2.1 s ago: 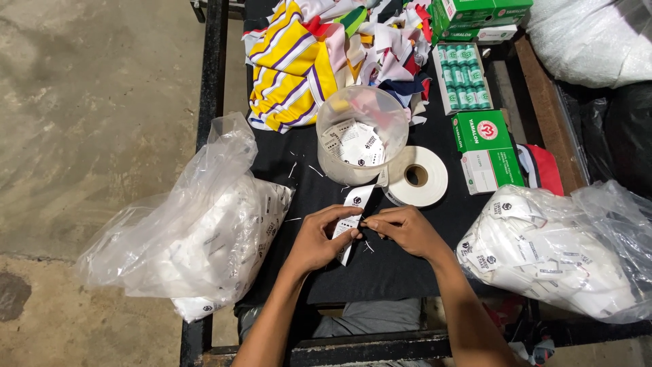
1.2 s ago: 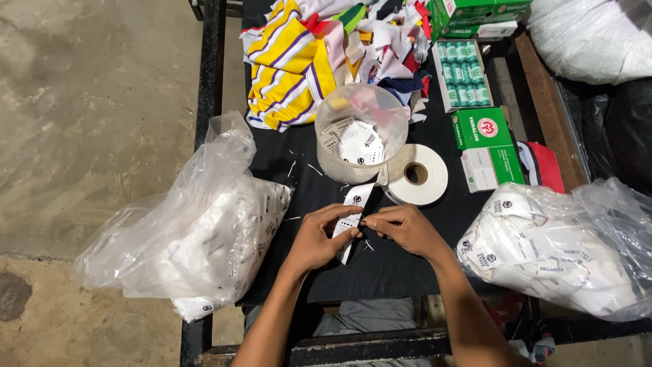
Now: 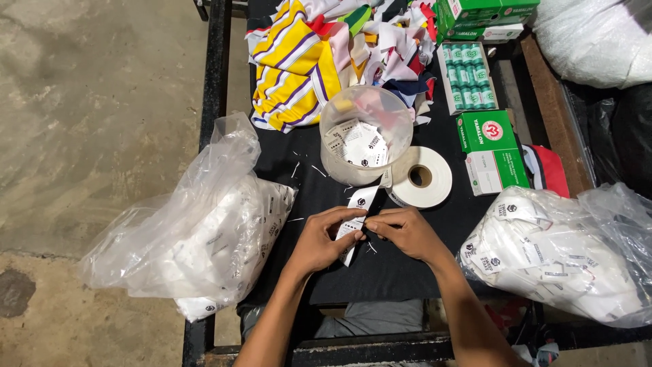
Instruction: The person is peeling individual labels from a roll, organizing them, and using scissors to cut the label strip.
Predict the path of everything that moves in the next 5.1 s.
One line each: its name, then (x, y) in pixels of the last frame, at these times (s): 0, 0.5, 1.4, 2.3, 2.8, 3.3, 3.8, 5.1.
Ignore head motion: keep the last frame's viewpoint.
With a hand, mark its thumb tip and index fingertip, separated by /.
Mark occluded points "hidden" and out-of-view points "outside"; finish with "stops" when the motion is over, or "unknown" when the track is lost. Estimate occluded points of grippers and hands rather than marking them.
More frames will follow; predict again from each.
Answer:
printed white label strip: (356, 215) (356, 215) (357, 216) (358, 216) (358, 216) (358, 217) (359, 217) (355, 195)
left hand: (359, 236)/(365, 213) (360, 234)/(367, 212) (360, 236)/(368, 213) (361, 237)/(369, 214) (363, 236)/(370, 213) (364, 237)/(371, 214) (363, 237)/(371, 214) (351, 215)/(348, 201)
right hand: (369, 222)/(359, 221) (371, 223)/(359, 221) (369, 223)/(357, 221) (366, 223)/(355, 224) (364, 223)/(354, 227) (363, 222)/(356, 231) (364, 223)/(355, 230) (367, 227)/(365, 209)

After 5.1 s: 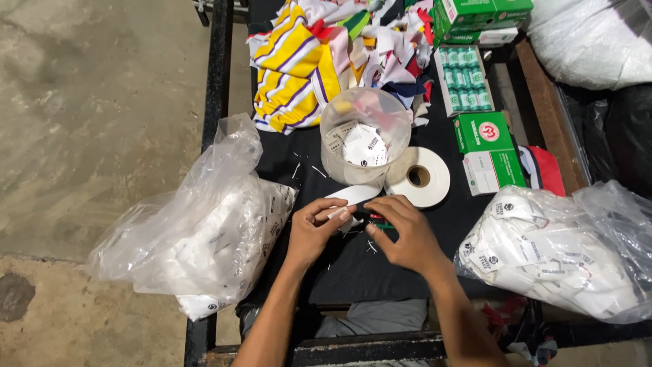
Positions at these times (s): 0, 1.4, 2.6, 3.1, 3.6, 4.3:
printed white label strip: (354, 195) (392, 178) (359, 195) (350, 199) (364, 204) (357, 220)
cut white label: (342, 217) (357, 201) (362, 147) stops
left hand: (351, 213)/(348, 200) (315, 196)/(329, 195) (341, 216)/(343, 194) (340, 208)/(342, 205) (344, 220)/(345, 219) (332, 213)/(334, 214)
right hand: (366, 226)/(364, 208) (382, 206)/(377, 200) (387, 131)/(375, 121) (408, 195)/(402, 195) (412, 203)/(412, 181) (366, 234)/(357, 201)

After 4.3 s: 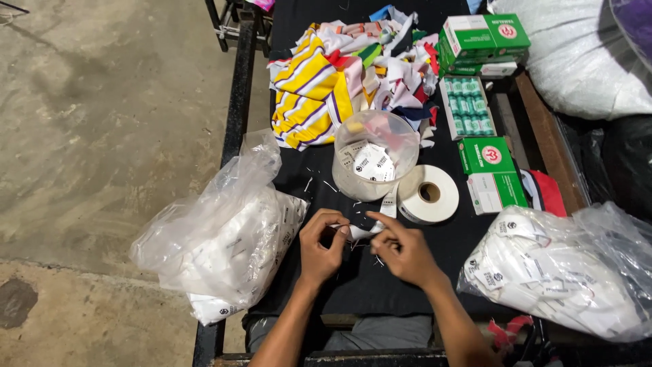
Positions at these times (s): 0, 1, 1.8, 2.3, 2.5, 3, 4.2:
printed white label strip: (369, 229) (370, 229) (377, 238) (376, 241) (378, 240) (370, 233) (369, 236)
red and green thread snips: (391, 238) (391, 238) (391, 238) (402, 235) (416, 232) (412, 230) (386, 236)
left hand: (345, 222)/(347, 223) (364, 229)/(368, 221) (371, 250)/(376, 232) (367, 260)/(376, 243) (365, 264)/(378, 247) (369, 247)/(369, 230) (369, 242)/(375, 226)
right hand: (376, 245)/(368, 213) (374, 246)/(361, 244) (384, 243)/(384, 237) (392, 236)/(391, 230) (408, 233)/(404, 228) (411, 238)/(402, 229) (380, 240)/(368, 236)

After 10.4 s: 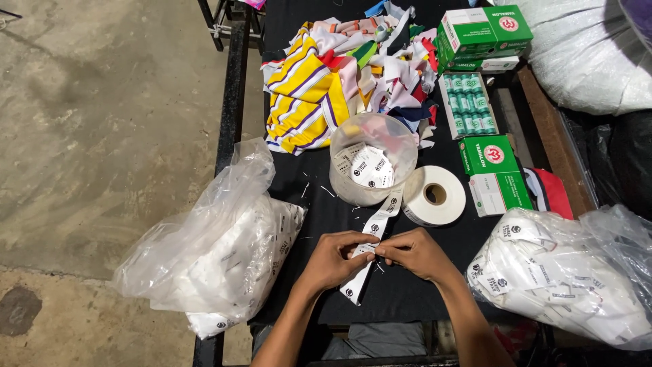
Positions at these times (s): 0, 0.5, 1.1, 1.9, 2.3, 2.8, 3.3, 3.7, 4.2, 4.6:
printed white label strip: (367, 244) (370, 245) (371, 242) (370, 241) (369, 238) (390, 218) stops
red and green thread snips: hidden hidden hidden hidden (377, 249) (398, 243) (397, 254) stops
cut white label: hidden hidden hidden hidden hidden (350, 267) (357, 260) (356, 241) (375, 232) (387, 222)
left hand: (373, 257)/(379, 241) (373, 258)/(379, 242) (373, 260)/(379, 243) (372, 258)/(380, 241) (369, 259)/(380, 237) (362, 252)/(355, 213) (362, 238)/(355, 231) (341, 223)/(335, 219) (345, 221)/(339, 216) (337, 221)/(334, 210)
right hand: (378, 250)/(370, 247) (377, 250)/(371, 249) (375, 250)/(372, 253) (372, 249)/(373, 256) (376, 258)/(371, 251) (383, 244)/(380, 235) (372, 249)/(371, 238) (375, 241)/(371, 234) (387, 234)/(380, 232) (404, 226)/(397, 220)

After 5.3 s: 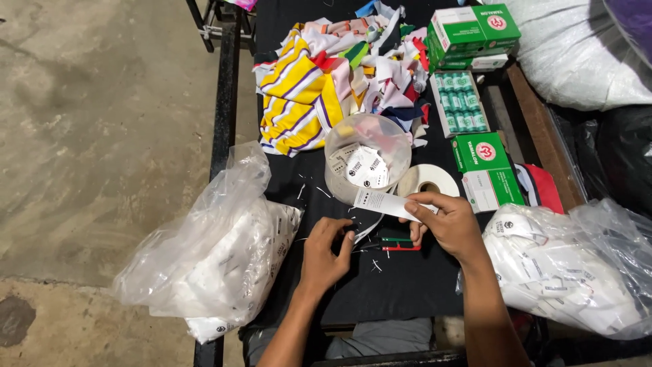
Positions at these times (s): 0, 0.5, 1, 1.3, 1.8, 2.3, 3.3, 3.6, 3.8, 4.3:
printed white label strip: (370, 227) (372, 224) (359, 219) (362, 217) (364, 215) (360, 219) (354, 221) (363, 230) (364, 230) (369, 234)
cut white label: (387, 204) (383, 181) (370, 172) (362, 173) (367, 168) stops
left hand: (351, 232)/(352, 223) (362, 243)/(357, 227) (346, 233)/(346, 230) (346, 233)/(345, 231) (343, 232)/(345, 230) (351, 231)/(349, 230) (332, 244)/(330, 251) (354, 251)/(356, 253) (353, 254)/(364, 249) (355, 235)/(356, 215)
right hand: (406, 207)/(402, 202) (408, 187)/(402, 179) (381, 146)/(375, 140) (364, 158)/(356, 158) (382, 148)/(374, 129) (405, 220)/(407, 200) (393, 230)/(386, 231) (369, 239)/(369, 242) (368, 236)/(384, 237) (373, 232)/(369, 223)

